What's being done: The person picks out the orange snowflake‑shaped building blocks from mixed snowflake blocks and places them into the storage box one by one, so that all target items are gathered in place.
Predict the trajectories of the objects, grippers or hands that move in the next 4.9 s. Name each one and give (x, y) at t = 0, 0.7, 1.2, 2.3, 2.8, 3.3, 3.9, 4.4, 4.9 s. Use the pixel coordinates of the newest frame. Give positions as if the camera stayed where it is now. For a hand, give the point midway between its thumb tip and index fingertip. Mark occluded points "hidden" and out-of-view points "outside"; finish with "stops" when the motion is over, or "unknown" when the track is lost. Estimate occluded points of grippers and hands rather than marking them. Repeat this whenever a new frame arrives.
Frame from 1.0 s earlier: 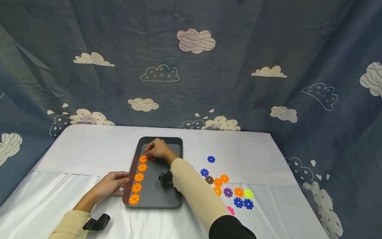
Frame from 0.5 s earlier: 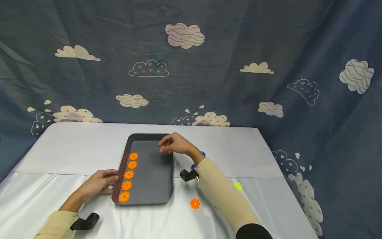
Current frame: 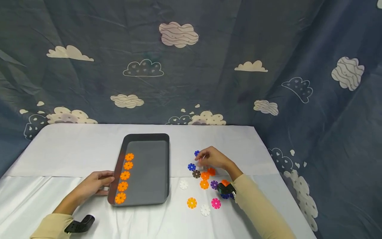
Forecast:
orange snowflake block: (211, 171) (211, 171) (212, 170) (179, 151) (155, 146) (141, 148) (131, 148) stops
right hand: (202, 162) (215, 170) (217, 169) (185, 149) (162, 144) (148, 145) (139, 146) (138, 145) (156, 145)

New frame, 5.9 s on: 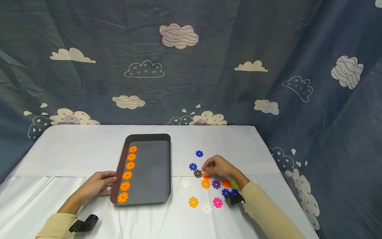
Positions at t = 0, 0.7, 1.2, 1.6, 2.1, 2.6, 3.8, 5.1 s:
orange snowflake block: (206, 175) (206, 175) (203, 168) (184, 160) (158, 159) (143, 176) (133, 197) (133, 197)
right hand: (208, 171) (211, 173) (207, 165) (189, 158) (165, 157) (150, 172) (142, 188) (209, 180)

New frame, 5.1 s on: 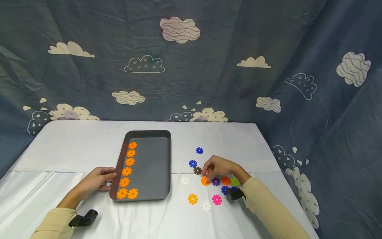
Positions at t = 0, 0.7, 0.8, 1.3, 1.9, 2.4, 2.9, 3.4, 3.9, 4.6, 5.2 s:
orange snowflake block: (205, 181) (206, 180) (205, 179) (189, 171) (160, 163) (143, 169) (136, 180) stops
right hand: (210, 178) (210, 179) (210, 178) (192, 170) (165, 160) (149, 166) (142, 176) (143, 175) (171, 166) (196, 193) (198, 198)

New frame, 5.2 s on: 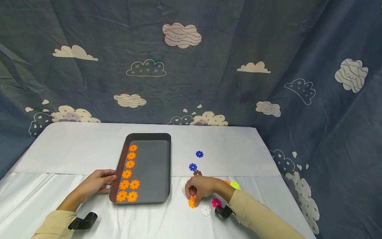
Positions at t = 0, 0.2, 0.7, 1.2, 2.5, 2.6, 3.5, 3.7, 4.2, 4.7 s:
orange snowflake block: (192, 202) (192, 201) (182, 180) (160, 163) (137, 173) stops
right hand: (198, 201) (197, 199) (185, 178) (165, 160) (144, 170) (144, 169) (201, 164) (215, 171) (229, 181) (230, 183)

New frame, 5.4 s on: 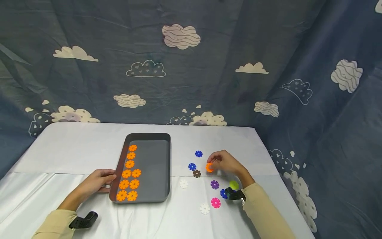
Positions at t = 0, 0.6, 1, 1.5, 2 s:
orange snowflake block: (209, 167) (177, 154) (158, 154) (143, 156) (141, 162)
right hand: (214, 164) (181, 151) (164, 151) (149, 153) (148, 159)

